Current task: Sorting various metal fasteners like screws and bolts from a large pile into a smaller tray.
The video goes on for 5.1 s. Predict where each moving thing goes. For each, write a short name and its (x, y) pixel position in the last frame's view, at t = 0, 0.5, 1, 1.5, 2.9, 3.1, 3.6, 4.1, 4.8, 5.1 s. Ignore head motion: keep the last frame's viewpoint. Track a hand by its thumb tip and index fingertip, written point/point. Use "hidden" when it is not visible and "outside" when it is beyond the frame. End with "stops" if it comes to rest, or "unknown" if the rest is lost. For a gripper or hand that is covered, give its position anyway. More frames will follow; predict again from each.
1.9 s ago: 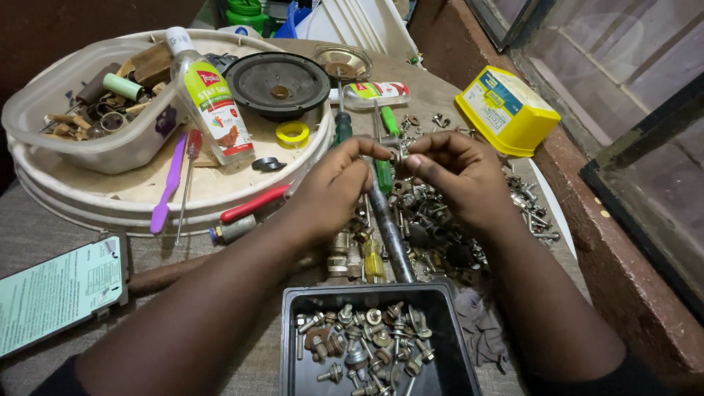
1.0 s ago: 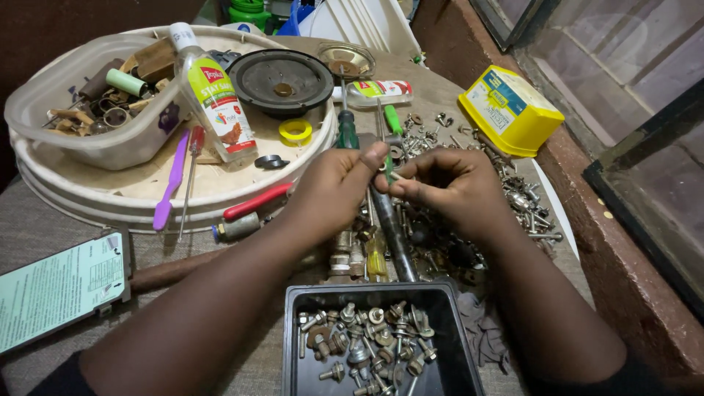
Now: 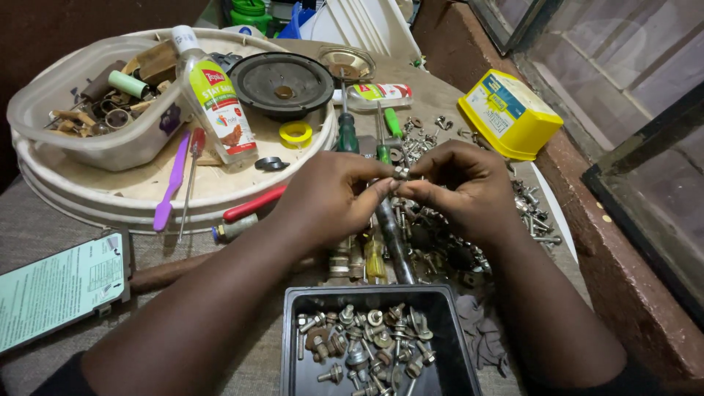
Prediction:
small silver bolt with washer: (399, 179) (395, 175) (405, 172) (400, 165) stops
left hand: (387, 180)/(401, 176) (387, 182)/(392, 177) (392, 183)/(400, 163) (389, 171)/(395, 155) (385, 166)/(395, 155) (384, 164)/(394, 152) (382, 163)/(390, 154) (389, 165)/(398, 153) stops
right hand: (400, 188)/(410, 168) (402, 173)/(412, 161) (421, 156)/(424, 161) (419, 165)/(410, 163) (425, 158)/(409, 160) (410, 174)/(405, 166) (418, 170)/(414, 155) (418, 171)/(407, 182) (413, 174)/(406, 169) (414, 175)/(411, 162)

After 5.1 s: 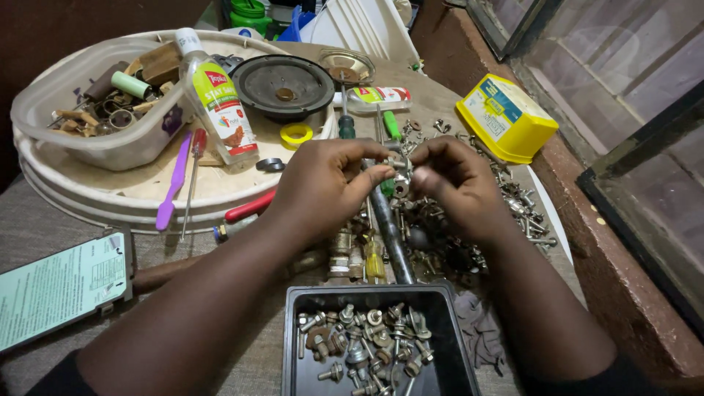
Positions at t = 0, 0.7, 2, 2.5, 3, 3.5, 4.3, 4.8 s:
small silver bolt with washer: (398, 164) (403, 176) (406, 161) (407, 160) (402, 167) (394, 169) (408, 176) (408, 159)
left hand: (386, 166)/(397, 152) (390, 179)/(401, 161) (391, 167)/(396, 181) (389, 164)/(403, 176) (389, 162)/(397, 189) (386, 158)/(391, 189) (393, 156)/(392, 189) (392, 171)/(397, 154)
right hand: (413, 176)/(411, 164) (426, 160)/(411, 189) (411, 168)/(404, 147) (415, 169)/(410, 148) (414, 170)/(405, 154) (431, 164)/(419, 152) (409, 187)/(410, 166) (412, 165)/(408, 153)

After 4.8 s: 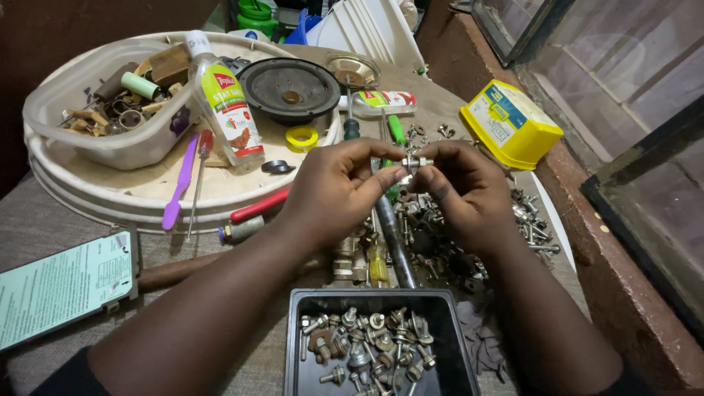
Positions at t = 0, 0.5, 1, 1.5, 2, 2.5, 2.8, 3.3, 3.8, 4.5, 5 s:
small silver bolt with washer: (415, 163) (406, 149) (404, 147) (405, 148) (407, 147) (419, 156) (410, 168) (409, 167) (415, 171) (418, 175) (404, 175)
left hand: (398, 175)/(404, 159) (392, 155)/(398, 143) (394, 150)/(400, 136) (398, 155)/(401, 142) (396, 151)/(399, 137) (403, 167)/(408, 152) (399, 175)/(407, 162) (399, 173)/(406, 161) (399, 177)/(406, 163) (406, 176)/(418, 166) (394, 172)/(389, 174)
right hand: (418, 170)/(414, 157) (430, 166)/(416, 186) (475, 163)/(427, 170) (475, 138)/(444, 175) (459, 147)/(443, 192) (439, 169)/(433, 151) (419, 165)/(415, 160) (419, 170)/(417, 165) (413, 178)/(410, 169) (428, 173)/(418, 189) (420, 173)/(406, 185)

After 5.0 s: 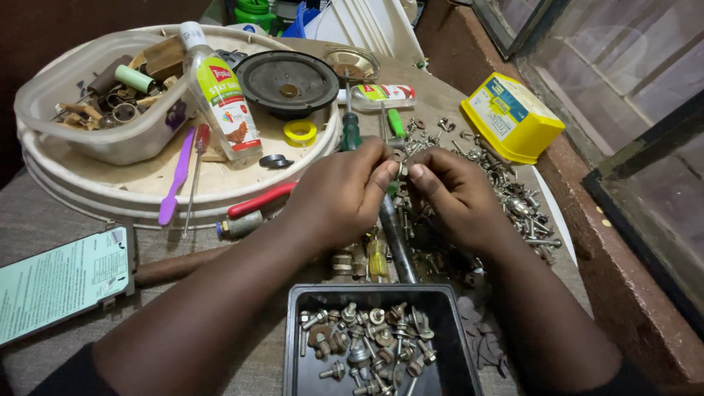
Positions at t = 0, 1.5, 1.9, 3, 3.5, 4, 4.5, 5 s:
small silver bolt with washer: (403, 168) (410, 175) (402, 172) (413, 177) (414, 182) (412, 182) (408, 186) (403, 181)
left hand: (393, 166)/(387, 167) (404, 173)/(398, 201) (392, 164)/(387, 191) (405, 178)/(409, 187) (403, 176)/(408, 188) (399, 185)/(407, 160) (405, 192)/(390, 191) (399, 184)/(386, 192)
right hand: (419, 167)/(405, 179) (428, 169)/(414, 196) (414, 173)/(403, 174) (417, 179)/(415, 188) (413, 190)/(415, 182) (413, 188)/(411, 177) (419, 181)/(406, 206) (405, 191)/(401, 189)

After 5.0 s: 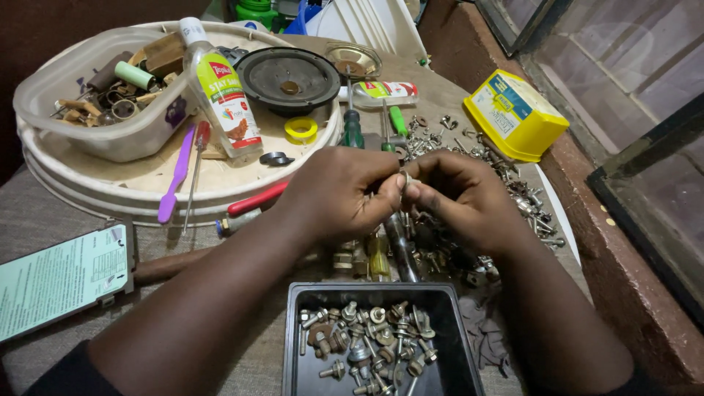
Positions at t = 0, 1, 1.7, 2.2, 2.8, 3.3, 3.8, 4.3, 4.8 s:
small silver bolt with washer: (405, 180) (408, 171) (407, 172) (406, 175) (409, 175) (393, 193) (403, 174) (402, 175) (398, 163)
left hand: (401, 183)/(388, 191) (396, 171)/(407, 168) (399, 193)/(402, 160) (391, 190)/(405, 152) (390, 191)/(389, 179) (389, 197)/(385, 190) (385, 198)/(386, 187) (382, 193)/(387, 188) (389, 171)/(394, 155)
right hand: (407, 191)/(403, 188) (416, 173)/(408, 162) (423, 168)/(420, 203) (410, 172)/(422, 209) (401, 186)/(403, 212) (401, 196)/(397, 197) (399, 190)/(399, 205) (402, 191)/(399, 191) (409, 173)/(398, 168)

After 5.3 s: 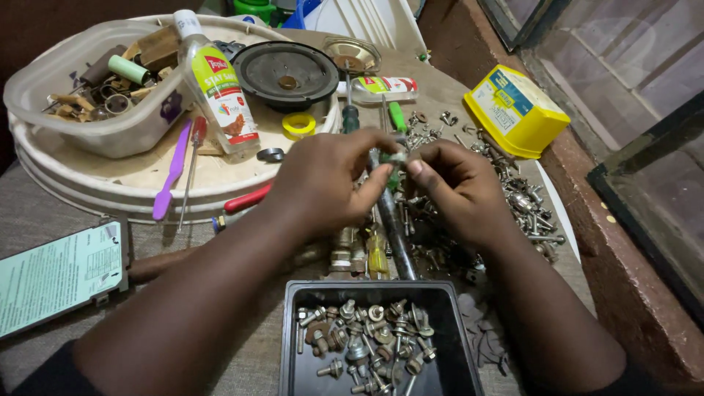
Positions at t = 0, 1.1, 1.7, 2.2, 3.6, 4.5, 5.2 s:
small silver bolt with washer: (396, 160) (411, 167) (404, 174) (406, 174) (402, 175) (405, 177) (410, 214)
left hand: (389, 166)/(399, 143) (403, 175)/(400, 164) (391, 178)/(397, 179) (394, 177)/(391, 179) (393, 175)/(395, 177) (395, 169)/(384, 179) (383, 167)/(382, 195)
right hand: (415, 164)/(405, 166) (425, 168)/(422, 195) (404, 191)/(405, 182) (416, 184)/(408, 198) (411, 180)/(395, 168) (394, 185)/(399, 165) (404, 216)/(412, 206)

